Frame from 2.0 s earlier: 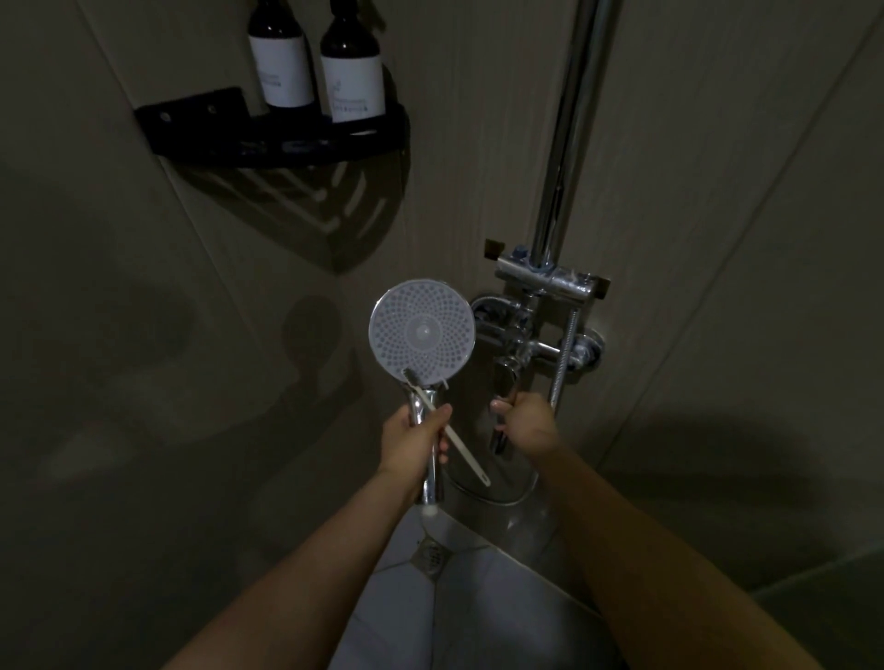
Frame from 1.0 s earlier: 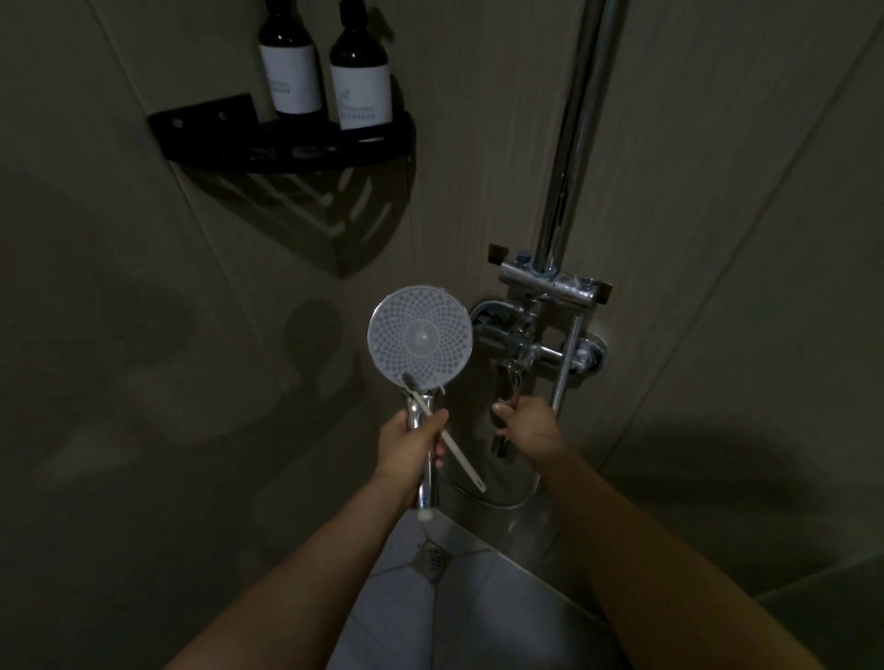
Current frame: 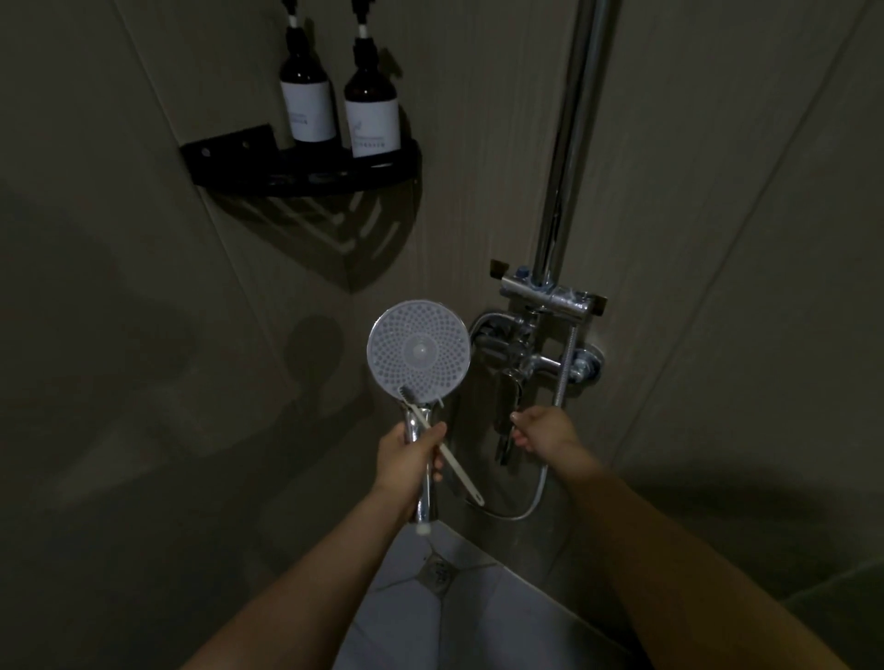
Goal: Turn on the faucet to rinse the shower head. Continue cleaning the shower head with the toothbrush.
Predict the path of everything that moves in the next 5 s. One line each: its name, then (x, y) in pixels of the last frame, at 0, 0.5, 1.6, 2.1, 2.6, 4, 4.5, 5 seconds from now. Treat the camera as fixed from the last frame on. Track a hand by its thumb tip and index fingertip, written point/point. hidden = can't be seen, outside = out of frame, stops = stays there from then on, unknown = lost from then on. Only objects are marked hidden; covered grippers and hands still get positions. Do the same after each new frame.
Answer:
chrome handheld shower head: (418, 376) (392, 358) (353, 325) (359, 322) (362, 325) (320, 384) (278, 382) (209, 389)
white toothbrush: (443, 449) (422, 437) (386, 407) (392, 404) (393, 409) (531, 510) (513, 481) (530, 460)
chrome faucet lever: (514, 397) (518, 390) (514, 395) (515, 394) (516, 395) (499, 459) stops
left hand: (444, 427)/(434, 434) (419, 412)/(411, 420) (384, 380)/(372, 390) (388, 378)/(378, 386) (389, 381)/(378, 392) (325, 433)/(341, 468) (288, 437)/(304, 471) (233, 439)/(259, 472)
right hand: (516, 419)/(517, 430) (508, 397)/(506, 407) (501, 415)/(515, 424) (508, 413)/(528, 410) (508, 415)/(526, 413) (543, 514)/(539, 542) (524, 481)/(514, 511) (539, 467)/(533, 497)

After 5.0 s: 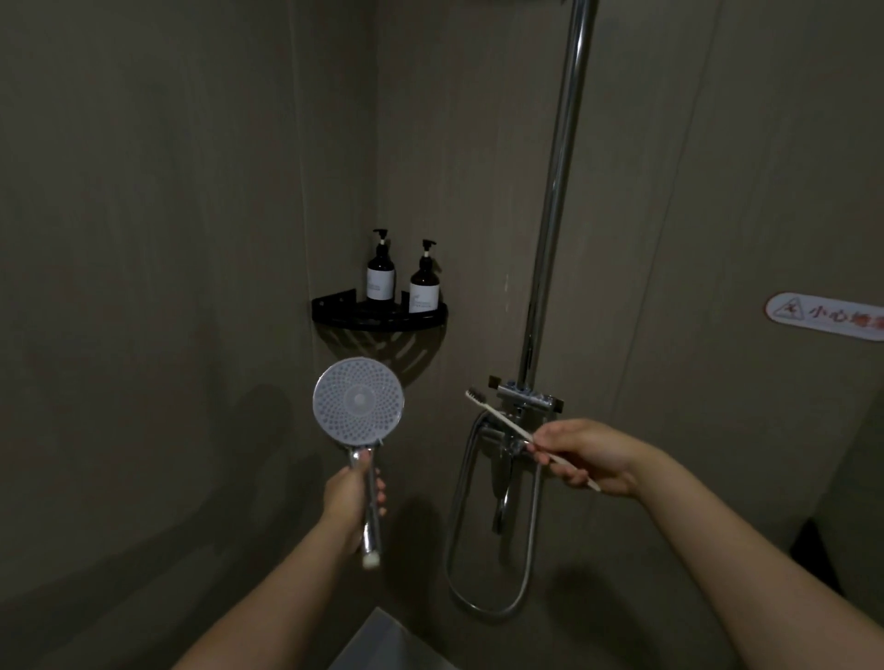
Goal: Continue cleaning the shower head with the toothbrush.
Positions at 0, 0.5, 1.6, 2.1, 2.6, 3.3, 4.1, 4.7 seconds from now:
chrome handheld shower head: (360, 424) (388, 424) (333, 427) (290, 425) (303, 418) (387, 405) (265, 415) (193, 434)
white toothbrush: (528, 437) (540, 425) (522, 450) (478, 475) (479, 457) (417, 372) (316, 369) (216, 385)
left hand: (369, 453)/(380, 472) (398, 452)/(409, 473) (340, 456)/(354, 476) (304, 457)/(322, 471) (311, 451)/(325, 467) (387, 442)/(393, 462) (266, 456)/(270, 479) (185, 474)/(182, 500)
right hand: (531, 442)/(530, 449) (541, 432)/(540, 439) (527, 463)/(527, 474) (488, 484)/(489, 489) (494, 476)/(493, 483) (425, 377)/(428, 397) (315, 396)/(315, 410) (231, 399)/(238, 410)

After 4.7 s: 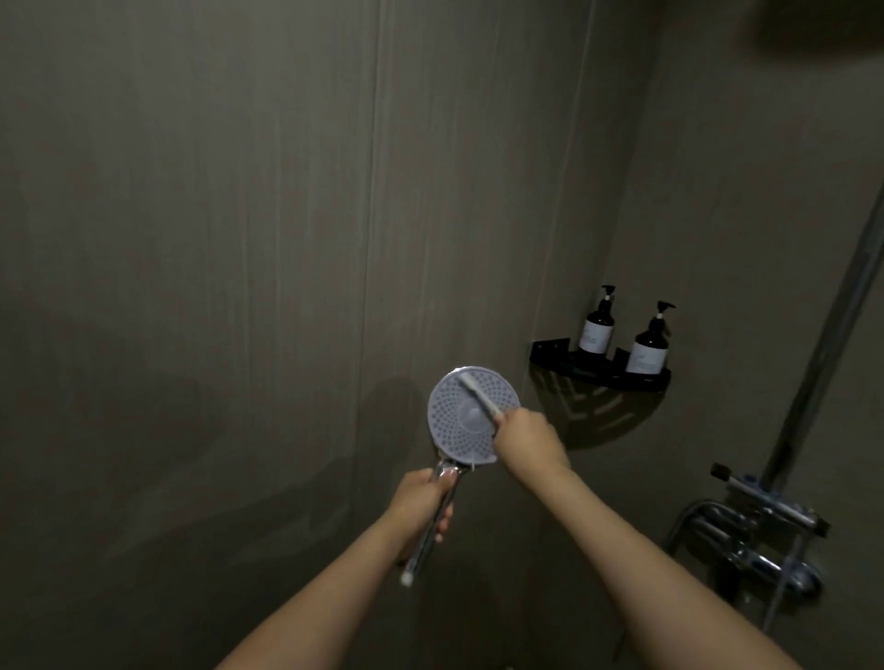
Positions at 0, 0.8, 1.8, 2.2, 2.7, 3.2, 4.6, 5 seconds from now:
chrome handheld shower head: (466, 438) (474, 430) (459, 426) (461, 431) (480, 436) (484, 433) (496, 403) (489, 400)
white toothbrush: (488, 403) (486, 411) (483, 439) (503, 430) (499, 438) (487, 426) (491, 499) (489, 511)
left hand: (454, 468)/(453, 489) (461, 461)/(457, 483) (451, 458)/(452, 481) (452, 467)/(453, 491) (467, 469)/(464, 490) (471, 466)/(468, 487) (449, 411)/(497, 455) (449, 409)/(495, 457)
right hand: (499, 418)/(497, 428) (509, 425)/(502, 429) (511, 433)/(508, 446) (525, 438)/(524, 453) (528, 434)/(523, 441) (513, 426)/(509, 426) (506, 497)/(518, 519) (508, 513)/(518, 522)

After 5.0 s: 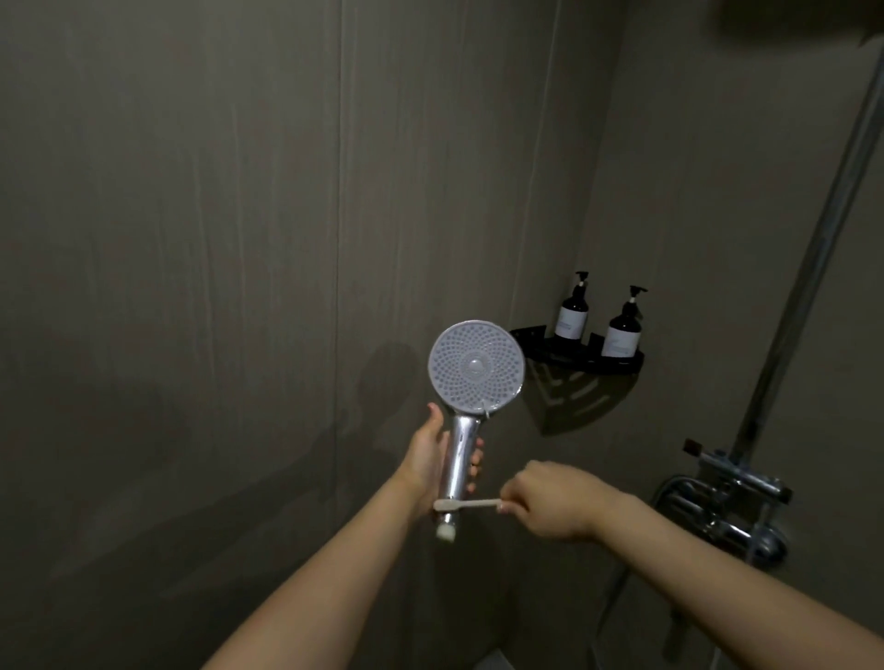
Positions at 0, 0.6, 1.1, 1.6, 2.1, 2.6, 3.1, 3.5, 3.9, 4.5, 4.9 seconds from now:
chrome handheld shower head: (472, 391) (487, 384) (507, 395) (509, 403) (499, 404) (506, 386) (509, 395) (517, 394) (517, 389) (526, 406) (517, 392)
white toothbrush: (478, 503) (506, 464) (544, 380) (552, 367) (560, 379) (565, 364) (542, 392) (531, 378) (513, 401) (534, 367) (560, 396)
left hand: (432, 402)/(481, 448) (450, 402)/(495, 443) (496, 439)/(499, 453) (497, 446)/(499, 461) (491, 447)/(492, 464) (500, 430)/(505, 447) (502, 435)/(503, 451) (505, 434)/(505, 452) (502, 432)/(501, 448) (507, 443)/(505, 459) (505, 435)/(509, 454)
right hand: (497, 504)/(507, 512) (521, 463)/(528, 480) (553, 393)/(555, 417) (560, 386)/(563, 407) (566, 397)/(568, 420) (578, 388)/(573, 407) (561, 401)/(561, 416) (551, 390)/(546, 402) (541, 409)/(538, 414) (555, 378)/(552, 392) (575, 413)/(575, 431)

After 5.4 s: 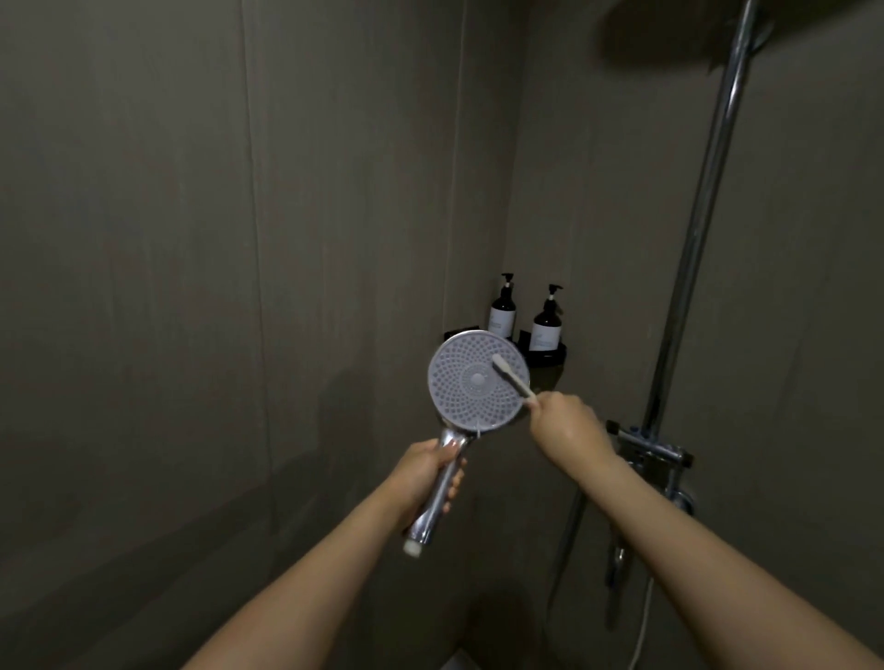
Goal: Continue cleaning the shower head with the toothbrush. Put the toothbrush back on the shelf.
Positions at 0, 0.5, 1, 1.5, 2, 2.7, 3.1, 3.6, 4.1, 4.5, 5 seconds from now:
chrome handheld shower head: (470, 403) (508, 421) (521, 412) (464, 404) (418, 384) (433, 382) (479, 371) (616, 435) (639, 448) (633, 471) (628, 477)
white toothbrush: (519, 383) (549, 402) (529, 407) (501, 424) (462, 456) (483, 506) (571, 446) (700, 439) (693, 471) (675, 498) (685, 426)
left hand: (459, 445)/(459, 464) (493, 461)/(493, 479) (506, 453)/(508, 470) (456, 444)/(460, 462) (390, 401)/(441, 434) (429, 410)/(453, 434) (485, 407)/(506, 422) (583, 449)/(579, 481) (668, 466)/(625, 419) (653, 511)/(608, 422) (612, 433)/(614, 428)
right hand: (525, 399)/(528, 416) (558, 417)/(559, 437) (547, 415)/(545, 431) (519, 427)/(523, 441) (474, 468)/(482, 479) (495, 501)/(502, 503) (574, 462)/(591, 495) (677, 409)/(659, 426) (657, 444)/(652, 454) (639, 476)/(638, 476) (634, 442)/(664, 453)

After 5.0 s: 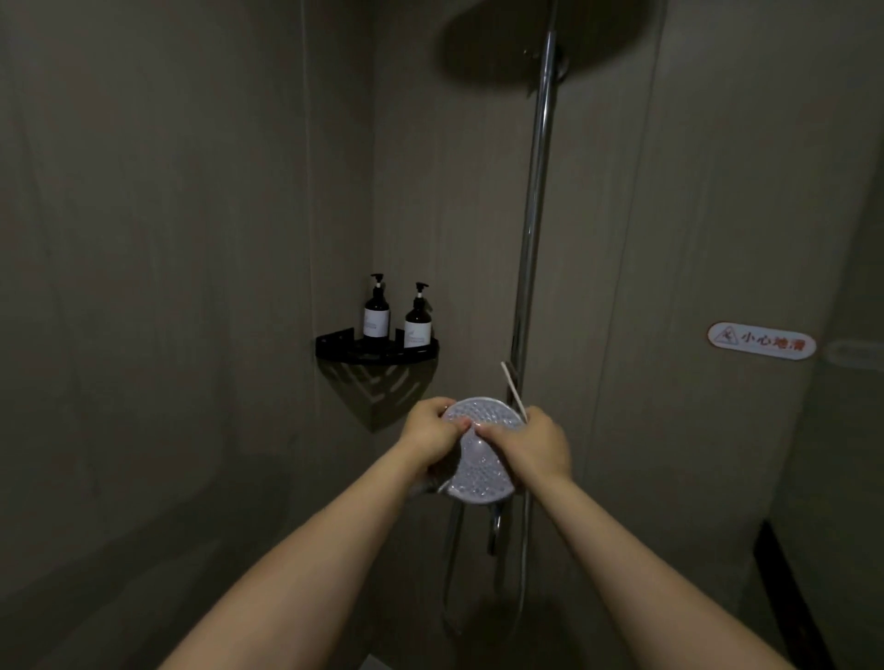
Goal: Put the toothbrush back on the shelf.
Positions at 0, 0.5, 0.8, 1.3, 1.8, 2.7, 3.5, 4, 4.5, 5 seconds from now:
chrome handheld shower head: (479, 453) (469, 430) (466, 422) (478, 416) (459, 428) (453, 442) (458, 432) (489, 435) (473, 424) (484, 429)
white toothbrush: (519, 401) (525, 398) (523, 425) (543, 413) (510, 414) (492, 442) (490, 436) (513, 414) (524, 400) (503, 405)
left hand: (465, 416)/(467, 411) (456, 422)/(409, 403) (456, 419)/(458, 418) (484, 434)/(464, 428) (451, 447)/(443, 439) (444, 463)/(436, 454) (438, 431)/(429, 426) (485, 434)/(482, 413) (460, 449)/(458, 448) (479, 437)/(454, 454)
right hand: (481, 421)/(506, 426) (498, 402)/(502, 419) (494, 431)/(493, 438) (527, 417)/(525, 434) (478, 414)/(489, 433) (460, 442)/(462, 460) (477, 441)/(470, 467) (488, 445)/(487, 422) (489, 410)/(494, 414) (488, 412)/(525, 410)

